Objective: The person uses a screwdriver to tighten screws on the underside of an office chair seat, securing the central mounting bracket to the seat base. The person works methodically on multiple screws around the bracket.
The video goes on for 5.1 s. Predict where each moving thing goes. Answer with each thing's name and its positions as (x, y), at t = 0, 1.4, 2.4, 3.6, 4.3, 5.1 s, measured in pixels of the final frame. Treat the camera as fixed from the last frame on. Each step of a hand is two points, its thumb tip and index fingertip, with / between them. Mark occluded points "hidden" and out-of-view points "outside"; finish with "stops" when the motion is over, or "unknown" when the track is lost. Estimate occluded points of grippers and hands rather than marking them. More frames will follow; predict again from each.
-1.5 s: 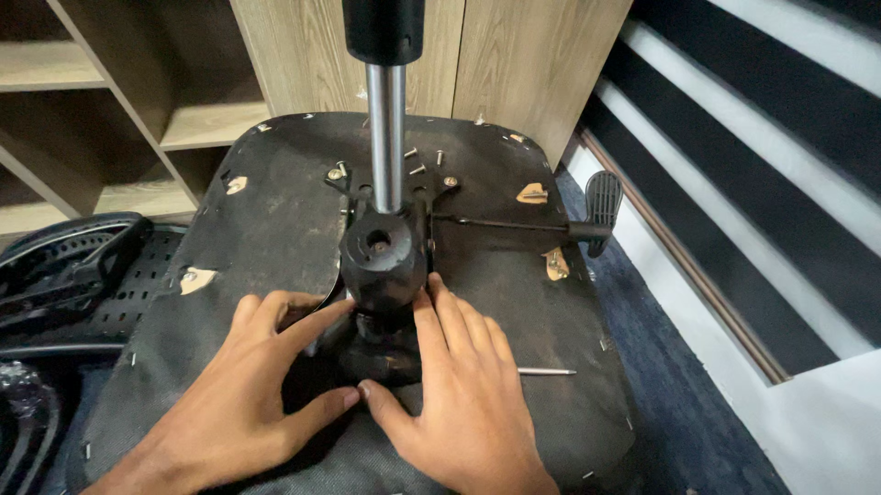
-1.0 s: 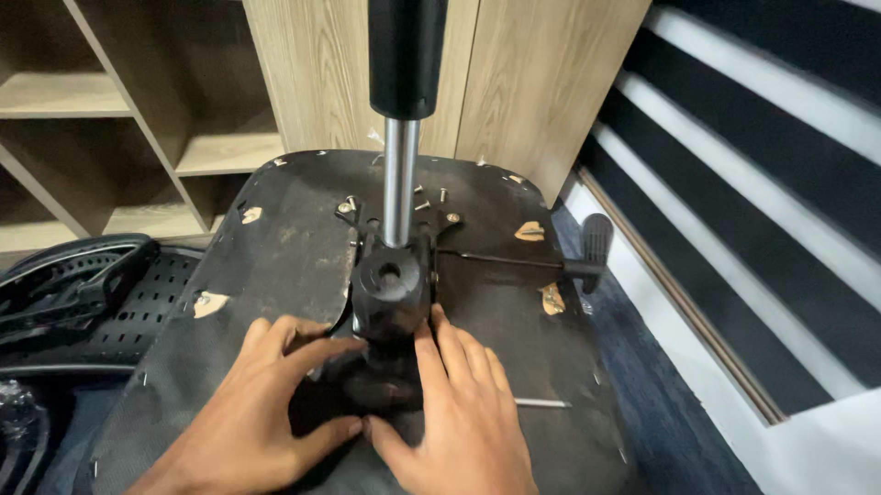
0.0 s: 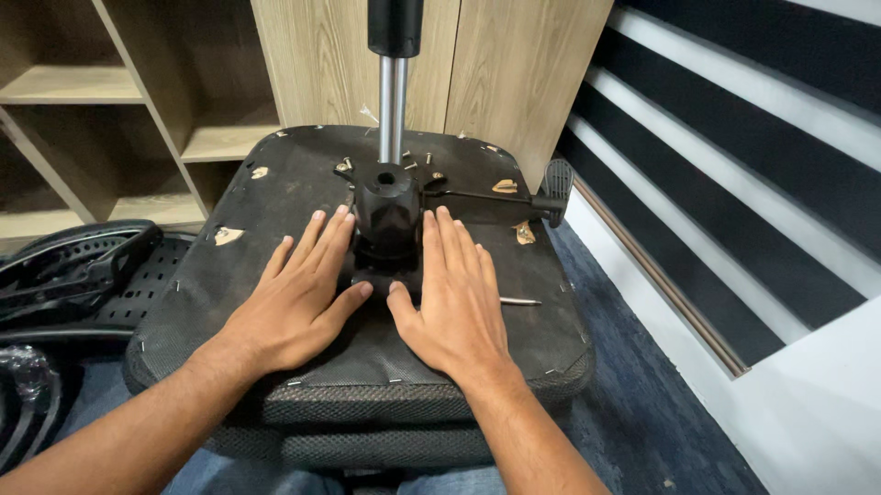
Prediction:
left hand: (365, 287)/(343, 215) (375, 278)/(344, 214) (374, 273)/(336, 197) (381, 293)/(360, 206) (383, 286)/(357, 216) (376, 279)/(354, 219)
right hand: (398, 288)/(437, 214) (397, 274)/(435, 224) (403, 269)/(440, 196) (399, 284)/(410, 267) (405, 275)/(441, 225) (426, 263)/(436, 230)

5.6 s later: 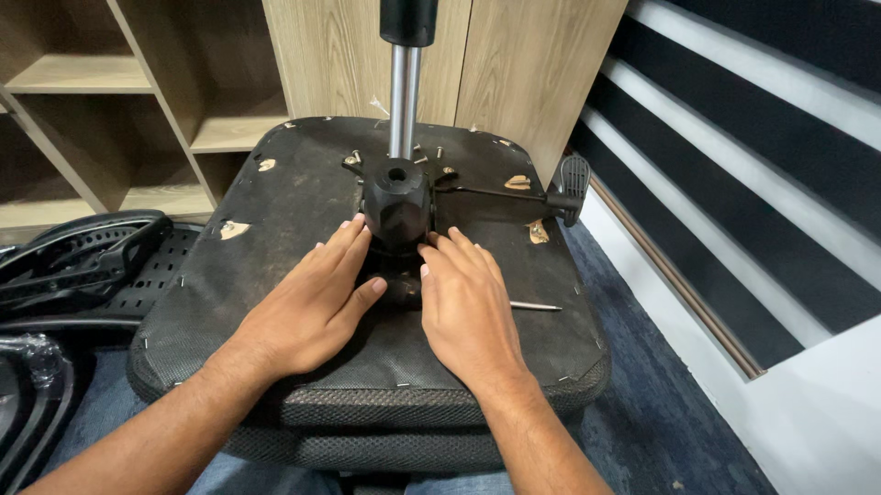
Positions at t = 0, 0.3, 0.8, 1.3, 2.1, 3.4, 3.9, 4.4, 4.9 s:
black-handled screwdriver: (518, 304) (518, 304) (518, 304) (518, 304) (389, 280) (341, 140) (332, 144) (304, 138) (308, 143)
left hand: (379, 281)/(359, 225) (379, 284)/(360, 225) (351, 268)/(350, 265) (351, 266)/(347, 259) (348, 296)/(351, 244) (328, 285)/(344, 267) (328, 283)/(337, 275) (343, 266)/(336, 251) (345, 256)/(322, 221)
right hand: (427, 267)/(426, 249) (427, 265)/(428, 242) (427, 272)/(427, 273) (411, 280)/(423, 270) (366, 304)/(365, 253) (323, 98)/(346, 56) (308, 69)/(314, 68) (295, 40)/(285, 77) (297, 49)/(287, 77)

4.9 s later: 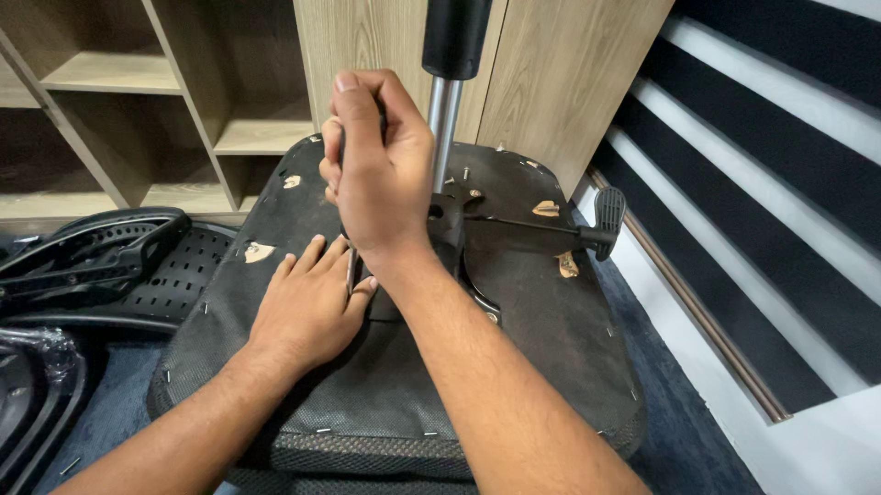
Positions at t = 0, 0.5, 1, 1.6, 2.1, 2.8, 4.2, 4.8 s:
black-handled screwdriver: (352, 186) (350, 191) (361, 189) (363, 193) (346, 187) (354, 192) (363, 205) (335, 194)
right hand: (346, 85)/(332, 112) (344, 91)/(335, 122) (358, 65)/(342, 101) (368, 73)/(350, 123) (352, 76)/(323, 125) (392, 85)/(334, 127) (378, 84)/(339, 117) (329, 83)/(313, 150)

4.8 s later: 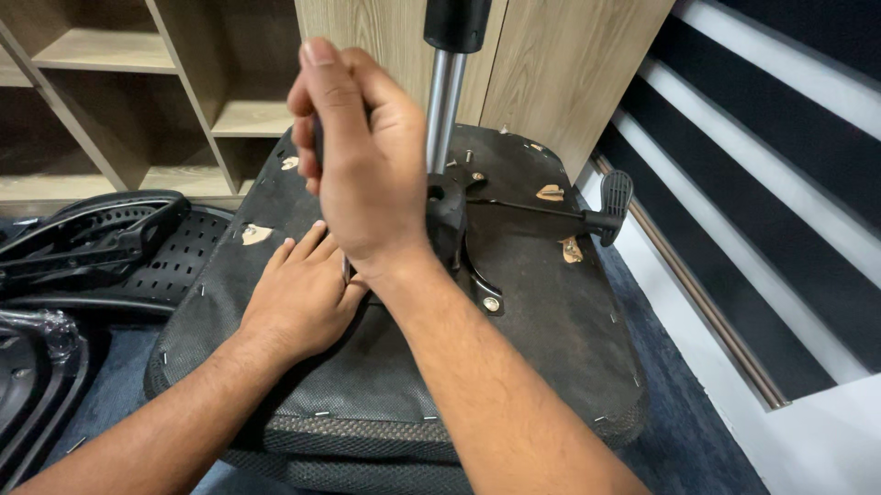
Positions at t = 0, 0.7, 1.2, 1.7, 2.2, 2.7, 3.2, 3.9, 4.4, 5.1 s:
black-handled screwdriver: (330, 172) (328, 183) (319, 195) (330, 193) (348, 165) (384, 113) (592, 237) hidden hidden (640, 276)
left hand: (366, 282)/(355, 236) (369, 280)/(359, 232) (366, 280)/(357, 249) (368, 279)/(365, 236) (374, 285)/(356, 228) (367, 289)/(355, 234) (322, 282)/(275, 209) (285, 255)/(253, 206) (290, 242)/(261, 253) (279, 247)/(232, 260)
right hand: (322, 50)/(307, 125) (337, 44)/(282, 120) (296, 87)/(265, 111) (325, 84)/(279, 109) (354, 31)/(299, 61) outside (549, 233)/(575, 245) (590, 266)/(588, 295) (591, 262)/(586, 285) (596, 262)/(602, 287)

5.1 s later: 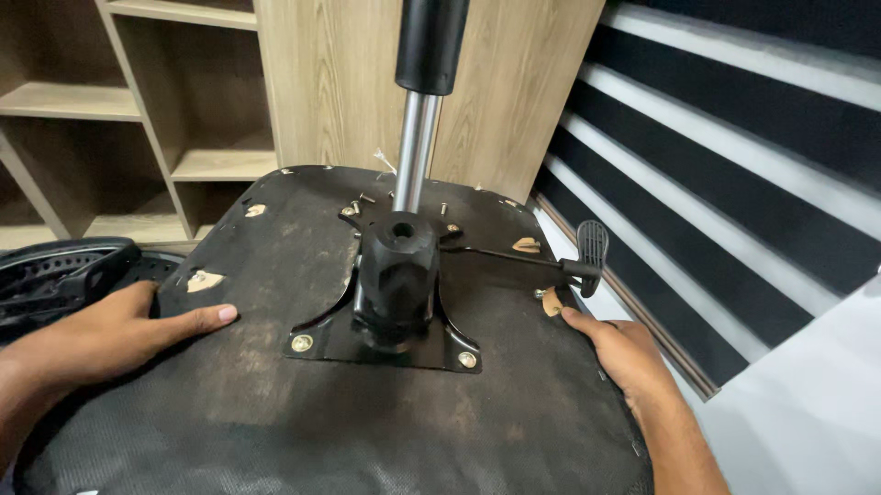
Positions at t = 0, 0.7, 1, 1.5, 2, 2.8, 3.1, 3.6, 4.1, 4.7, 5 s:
black-handled screwdriver: (613, 326) (615, 327) (640, 296) (412, 240) (332, 236) (345, 240) (332, 243) (321, 240) (329, 250) (337, 242) (326, 236)
left hand: (230, 313)/(172, 329) (232, 309)/(158, 305) (239, 312)/(170, 263) (366, 379)/(342, 279) (357, 361)/(335, 277) (343, 342)/(342, 283) (348, 336)/(339, 290) (344, 331)/(352, 284) stops
right hand: (569, 314)/(576, 338) (577, 317)/(595, 347) (592, 290)/(617, 306) (450, 72)/(414, 146) (353, 77)/(327, 137) (386, 77)/(357, 133) (359, 77)/(338, 137) (315, 77)/(304, 145) (369, 86)/(317, 150) (349, 102)/(346, 143) (356, 114)/(321, 120)

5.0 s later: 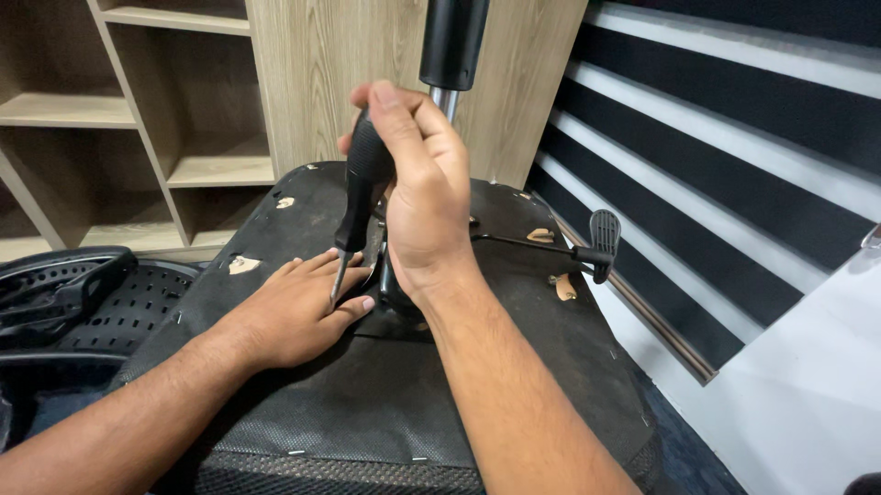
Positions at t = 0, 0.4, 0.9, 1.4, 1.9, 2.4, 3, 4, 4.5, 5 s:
black-handled screwdriver: (359, 199) (358, 200) (359, 193) (342, 196) (378, 202) (362, 198) (360, 205) (356, 197) (356, 194) (362, 198)
left hand: (366, 304)/(367, 265) (368, 304)/(369, 264) (366, 300)/(369, 264) (369, 311)/(376, 263) (383, 333)/(364, 262) (379, 323)/(365, 264) (369, 302)/(365, 262) stops
right hand: (388, 91)/(355, 99) (353, 106)/(357, 96) (400, 93)/(353, 77) (377, 90)/(324, 81) (435, 83)/(380, 94) (386, 65)/(354, 110) (396, 68)/(359, 130) (349, 70)/(345, 120) (351, 47)/(335, 107) (372, 54)/(365, 116)

